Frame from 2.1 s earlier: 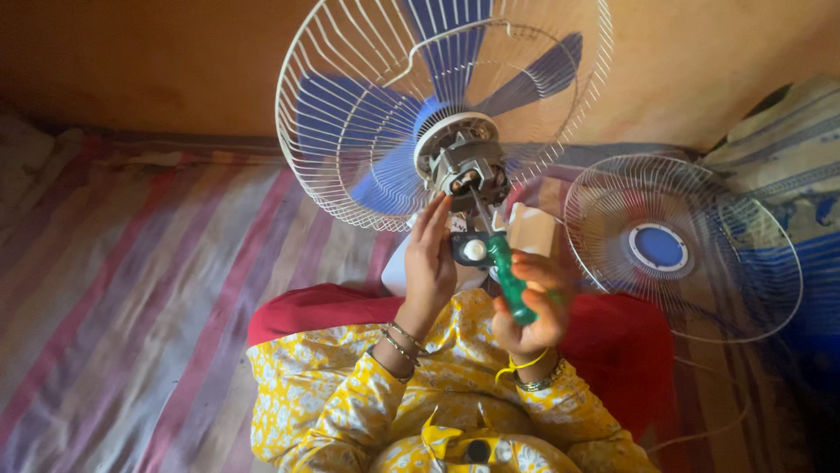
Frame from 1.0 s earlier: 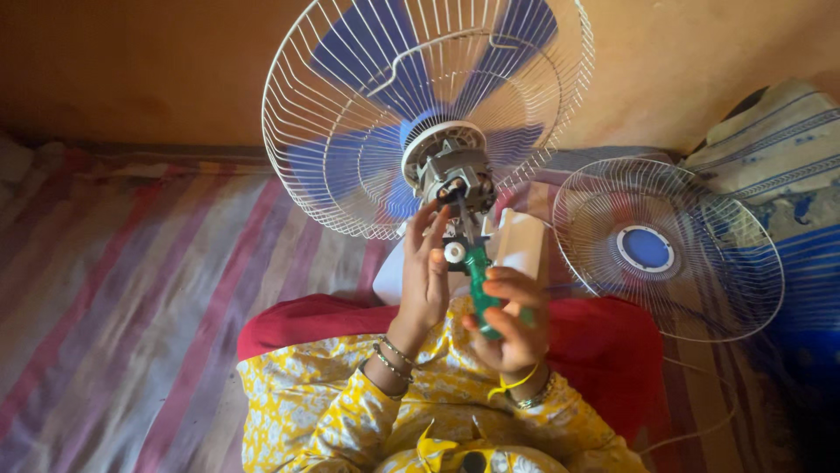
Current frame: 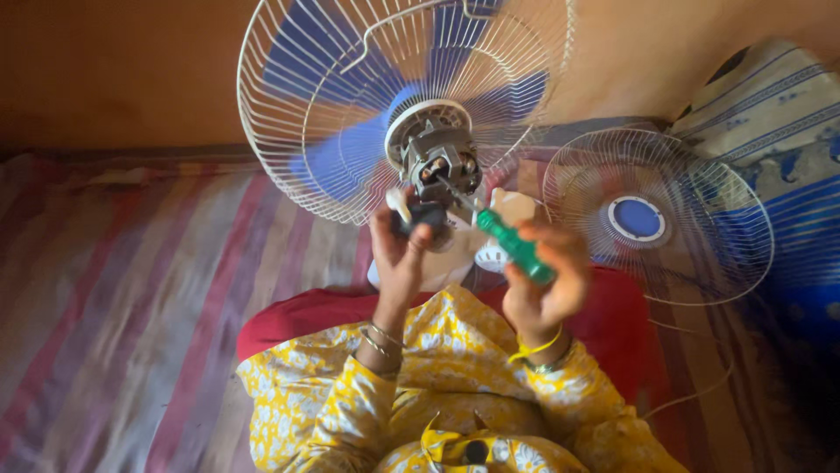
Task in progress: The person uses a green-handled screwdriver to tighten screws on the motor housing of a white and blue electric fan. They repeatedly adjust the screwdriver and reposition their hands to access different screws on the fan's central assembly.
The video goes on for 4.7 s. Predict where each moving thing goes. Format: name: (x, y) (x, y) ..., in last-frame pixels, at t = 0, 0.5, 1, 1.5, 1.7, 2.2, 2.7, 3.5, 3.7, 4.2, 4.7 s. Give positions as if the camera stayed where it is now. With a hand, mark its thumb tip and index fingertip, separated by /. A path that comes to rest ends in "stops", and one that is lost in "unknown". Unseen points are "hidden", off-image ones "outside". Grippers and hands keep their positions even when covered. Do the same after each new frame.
green-handled screwdriver: (499, 231) (493, 209) (492, 214) (456, 213) (470, 202) (455, 241) (491, 271) (464, 250) (495, 253) (500, 231) (493, 235)
black gearbox with white knob: (419, 215) (396, 201) (377, 177) stops
left hand: (423, 231)/(405, 200) (430, 236)/(420, 225) (392, 204)/(385, 183) (426, 240)/(397, 190) (421, 243)/(396, 199) (428, 253)/(428, 238) (442, 260)/(441, 247) (466, 266)/(460, 229) (463, 260)/(454, 237) (472, 273)/(474, 261) (469, 272)/(476, 261)
right hand: (509, 258)/(545, 246) (500, 227)/(529, 210) (493, 230)/(527, 212) (450, 234)/(474, 208) (471, 215)/(494, 191) (439, 285)/(458, 271) (506, 308)/(542, 281) (447, 297)/(463, 282) (487, 298)/(514, 286) (500, 269)/(524, 253) (485, 269)/(510, 256)

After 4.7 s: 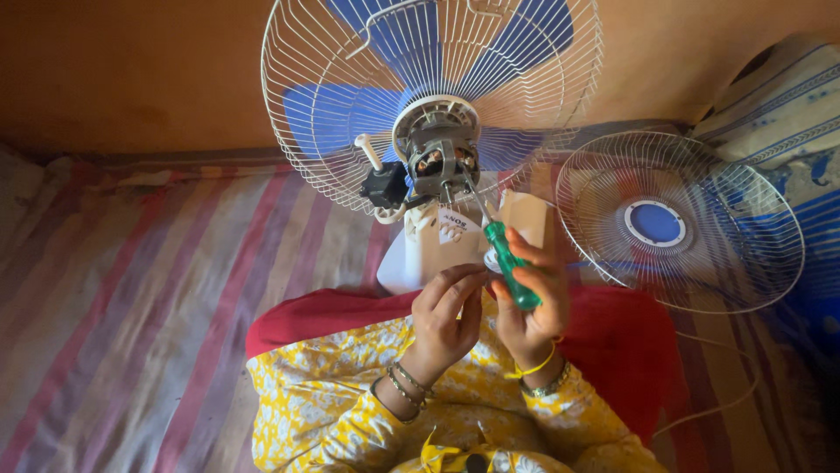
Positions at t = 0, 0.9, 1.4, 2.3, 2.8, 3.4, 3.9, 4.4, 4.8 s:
green-handled screwdriver: (500, 244) (508, 231) (506, 241) (509, 235) (522, 216) (515, 194) (484, 254) (492, 243) (487, 215)
left hand: (476, 282)/(483, 272) (478, 288)/(483, 277) (476, 287)/(481, 275) (484, 292)/(491, 277) (483, 293)/(488, 279) (481, 292)/(487, 277) (462, 266)/(463, 238) (470, 277)/(466, 246) (484, 303)/(480, 267)
right hand: (491, 279)/(517, 267) (510, 260)/(530, 247) (509, 275)/(527, 271) (523, 267)/(546, 260) (535, 239)/(559, 220) (527, 213)/(558, 190) (497, 293)/(519, 285) (504, 274)/(527, 262) (497, 235)/(513, 223)

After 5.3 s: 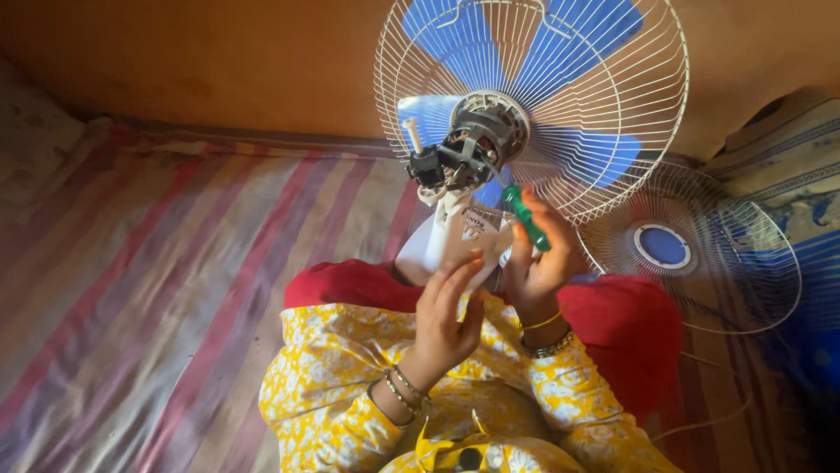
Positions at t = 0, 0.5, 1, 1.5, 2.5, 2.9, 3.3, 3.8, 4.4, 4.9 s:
green-handled screwdriver: (516, 202) (518, 218) (505, 221) (514, 220) (509, 235) (543, 234) (496, 236) (504, 251) (502, 249) (510, 251)
left hand: (477, 292)/(479, 262) (460, 216)/(452, 184) (503, 282)/(502, 276) (513, 327)/(520, 303) (477, 226)/(470, 201) (469, 226)/(466, 209) (475, 231)/(473, 209) (482, 240)/(482, 216) (486, 244)/(485, 220) (487, 244)/(487, 224)
right hand: (519, 223)/(539, 213) (515, 229)/(550, 220) (500, 238)/(532, 237) (507, 231)/(535, 222) (493, 233)/(511, 221) (528, 236)/(563, 222) (474, 236)/(494, 224) (479, 249)/(500, 235) (479, 249)/(496, 237) (488, 251)/(511, 238)

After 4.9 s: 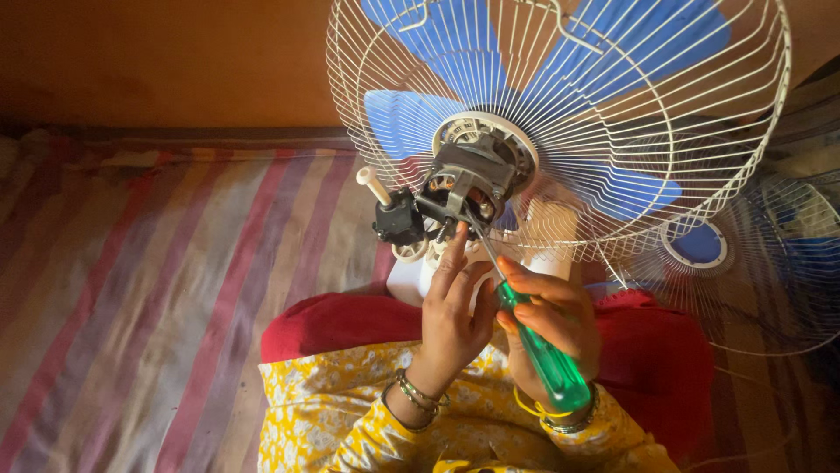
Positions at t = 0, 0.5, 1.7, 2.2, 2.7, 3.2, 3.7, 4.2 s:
green-handled screwdriver: (522, 315) (525, 305) (539, 313) (536, 313) (532, 328) (556, 290) (561, 305) (546, 295)
left hand: (491, 283)/(489, 262) (491, 284)/(492, 266) (494, 288)/(494, 264) (500, 293)/(499, 273) (468, 269)/(443, 225) (487, 279)/(482, 239) (476, 260)/(480, 234) (461, 260)/(457, 230)
right hand: (495, 312)/(523, 304) (497, 299)/(526, 291) (513, 311)/(545, 305) (511, 307)/(537, 305) (514, 335)/(539, 330) (542, 279)/(672, 319) (546, 308)/(677, 366) (535, 337)/(592, 335)

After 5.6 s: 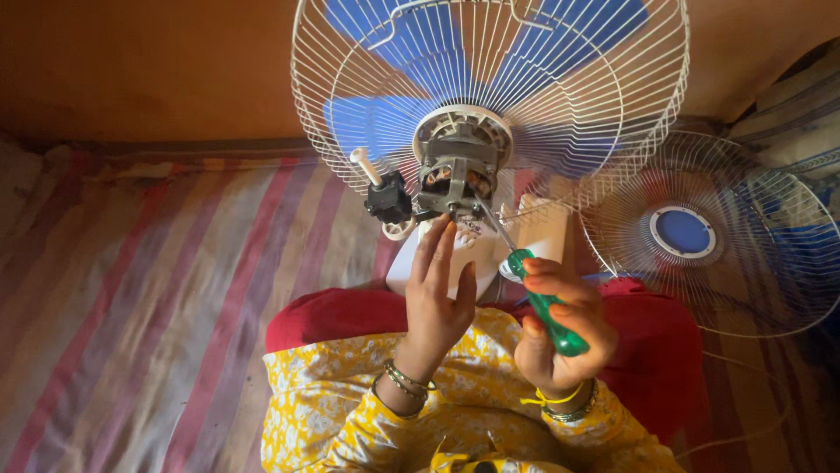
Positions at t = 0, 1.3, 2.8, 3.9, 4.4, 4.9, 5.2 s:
green-handled screwdriver: (532, 279) (513, 276) (545, 265) (523, 262) (463, 285) (529, 285) (510, 273)
left hand: (468, 265)/(450, 222) (468, 257)/(440, 209) (470, 263)/(445, 213) (453, 249)/(424, 200) (423, 248)/(426, 246) (425, 252)/(432, 238) (428, 251)/(429, 213)
right hand: (524, 315)/(564, 305) (508, 313)/(543, 310) (560, 306)/(598, 291) (519, 283)/(572, 268) (447, 335)/(453, 347) (535, 331)/(573, 325) (504, 306)/(542, 303)

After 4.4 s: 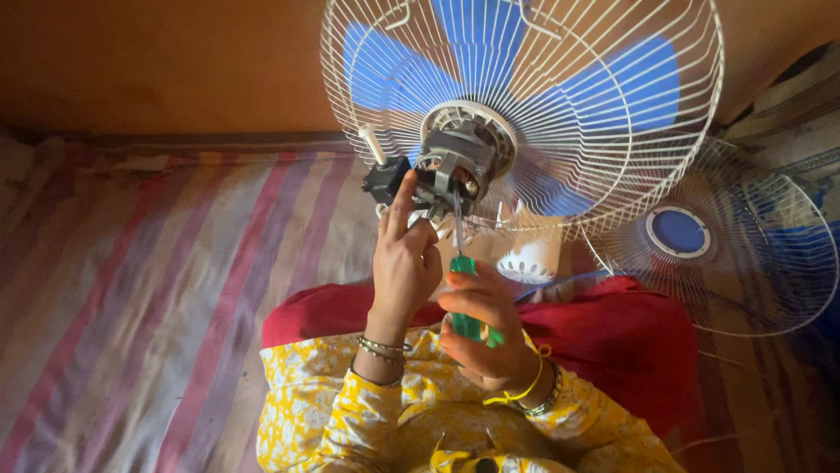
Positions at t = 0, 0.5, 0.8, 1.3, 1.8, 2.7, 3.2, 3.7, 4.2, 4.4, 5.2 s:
green-handled screwdriver: (463, 279) (527, 280) (510, 265) (500, 276) (531, 267) (527, 276) (512, 258) (515, 264) (511, 257) stops
left hand: (424, 244)/(427, 241) (425, 247)/(433, 233) (429, 247)/(432, 208) (421, 245)/(417, 189) (426, 246)/(422, 194) (424, 245)/(419, 191) (423, 246)/(419, 192) (423, 246)/(421, 192) (424, 246)/(422, 193) (426, 247)/(426, 195) (432, 247)/(443, 196)
right hand: (446, 328)/(453, 338) (533, 324)/(570, 319) (504, 297)/(541, 294) (496, 314)/(529, 320) (536, 297)/(583, 285) (534, 317)/(578, 314) (514, 281)/(549, 283) (515, 289)/(551, 296) (510, 280)/(546, 284) (496, 291)/(535, 293) (499, 290)/(538, 292)

